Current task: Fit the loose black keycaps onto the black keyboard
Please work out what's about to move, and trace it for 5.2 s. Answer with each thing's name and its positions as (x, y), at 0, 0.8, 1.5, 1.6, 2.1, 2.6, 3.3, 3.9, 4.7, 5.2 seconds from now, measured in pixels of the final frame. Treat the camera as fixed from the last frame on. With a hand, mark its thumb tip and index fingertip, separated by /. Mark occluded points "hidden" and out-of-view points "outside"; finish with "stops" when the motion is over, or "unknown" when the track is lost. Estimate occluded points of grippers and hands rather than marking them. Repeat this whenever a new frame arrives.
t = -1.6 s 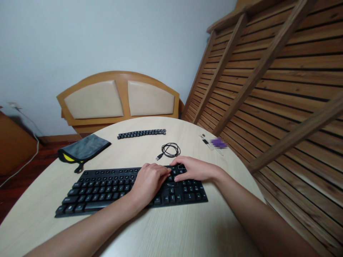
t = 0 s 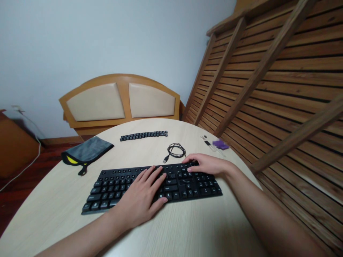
black keyboard: (155, 186) (156, 186) (156, 186) (156, 186) (156, 186) (156, 186) (156, 186) (156, 186) (158, 184) (163, 182)
black keycap: (166, 135) (168, 134) (167, 150) (171, 157) (179, 168) (179, 168) (180, 170) (180, 170) (180, 171) (182, 170)
right hand: (187, 171)/(182, 165) (170, 137)/(169, 133) (169, 150)/(168, 150) (173, 159)/(171, 158) (181, 169)/(180, 169) (182, 170)/(180, 169) (184, 171)/(181, 172) (184, 170)/(181, 172) (183, 170)/(181, 172) (185, 169)/(184, 171)

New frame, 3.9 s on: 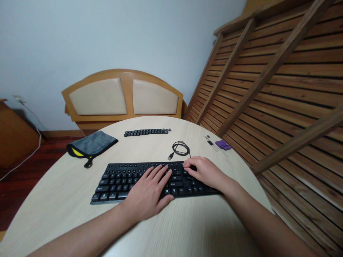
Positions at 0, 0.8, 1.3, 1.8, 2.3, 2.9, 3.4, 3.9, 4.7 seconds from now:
black keyboard: (161, 181) (162, 180) (166, 179) stops
black keycap: (167, 132) (167, 132) (167, 132) (167, 132) (167, 132) (167, 132) (167, 132) (167, 132) (179, 159)
right hand: (187, 168)/(185, 170) (187, 168)/(185, 169) (189, 167)/(188, 169) (189, 166)/(187, 167) (189, 166)/(187, 167) (188, 166)/(186, 167) (182, 151)/(181, 153) (168, 134)/(166, 131) (181, 159)/(176, 158)

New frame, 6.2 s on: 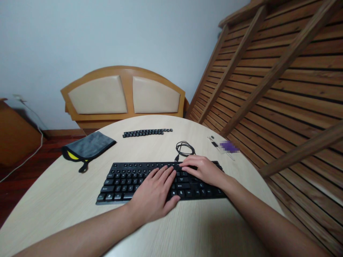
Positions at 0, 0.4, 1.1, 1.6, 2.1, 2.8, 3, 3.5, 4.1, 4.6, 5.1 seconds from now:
black keycap: (162, 133) (162, 133) (162, 133) (162, 133) (162, 133) (165, 144) (167, 150) (174, 167) (175, 169) stops
left hand: (179, 196)/(176, 173) (180, 197)/(178, 172) (179, 198)/(177, 173) (176, 180)/(174, 164) (163, 140)/(163, 140) (163, 145)/(165, 147) (168, 150)/(169, 150) (173, 169)/(176, 166) (175, 171)/(178, 168) (176, 173)/(179, 172) (175, 172)/(177, 174)
right hand: (183, 168)/(178, 167) (182, 170)/(180, 169) (183, 170)/(182, 171) (180, 179)/(175, 164) (181, 180)/(175, 166) (181, 180)/(175, 166) (180, 180)/(175, 166) (180, 179)/(175, 165) (180, 180)/(176, 168) (181, 179)/(176, 170) (181, 176)/(175, 171)

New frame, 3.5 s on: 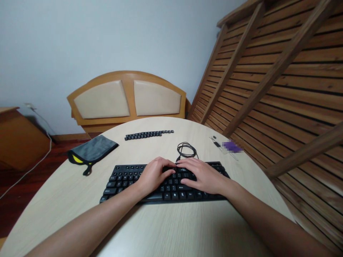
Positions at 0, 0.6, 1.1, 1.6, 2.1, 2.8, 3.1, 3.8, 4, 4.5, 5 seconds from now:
black keycap: (161, 135) (161, 135) (161, 135) (161, 135) (161, 135) (160, 135) (161, 137) (165, 159) (168, 166) (171, 170) (172, 170)
left hand: (174, 171)/(177, 167) (176, 172)/(180, 170) (177, 174)/(180, 174) (176, 174)/(179, 175) (174, 170)/(178, 168) (161, 143)/(162, 140) (162, 144)/(164, 143) (165, 160)/(166, 160) (169, 168)/(169, 167) (171, 172)/(173, 170) (170, 170)/(175, 171)
right hand: (182, 181)/(176, 167) (182, 182)/(177, 170) (182, 181)/(177, 172) stops

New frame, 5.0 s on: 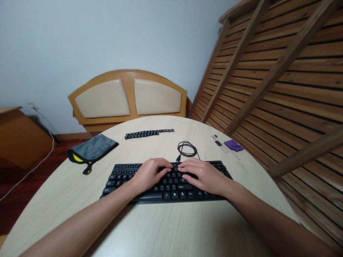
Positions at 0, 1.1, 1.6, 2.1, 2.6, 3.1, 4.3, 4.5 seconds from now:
black keyboard: (168, 181) (168, 181) (168, 181) (168, 180) (181, 175) stops
black keycap: (158, 133) (158, 133) (158, 133) (158, 133) (158, 133) (158, 133) (174, 160) (175, 161)
left hand: (170, 169)/(175, 170) (171, 171)/(174, 172) (172, 176)/(179, 172) (172, 176)/(178, 173) (156, 186)/(158, 164) (158, 186)/(158, 164) (156, 187)/(158, 169) (155, 188)/(158, 170)
right hand: (183, 177)/(177, 173) (183, 178)/(175, 171) (186, 212)/(173, 168) (186, 206)/(173, 167) (197, 190)/(185, 162) (168, 143)/(167, 139) (176, 163)/(175, 162) (177, 165)/(175, 163)

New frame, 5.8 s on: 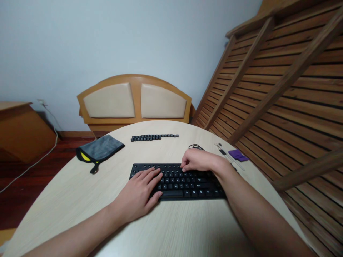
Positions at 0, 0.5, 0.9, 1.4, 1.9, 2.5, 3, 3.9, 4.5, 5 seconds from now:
black keycap: (160, 138) (160, 138) (160, 138) (160, 138) (160, 138) (160, 138) (170, 155) (177, 168) stops
right hand: (184, 171)/(183, 172) (184, 171)/(182, 171) (184, 171)/(183, 171) (184, 169)/(183, 169) (174, 151)/(172, 150) (161, 141)/(161, 138) (173, 157)/(172, 156) (179, 171)/(177, 169) stops

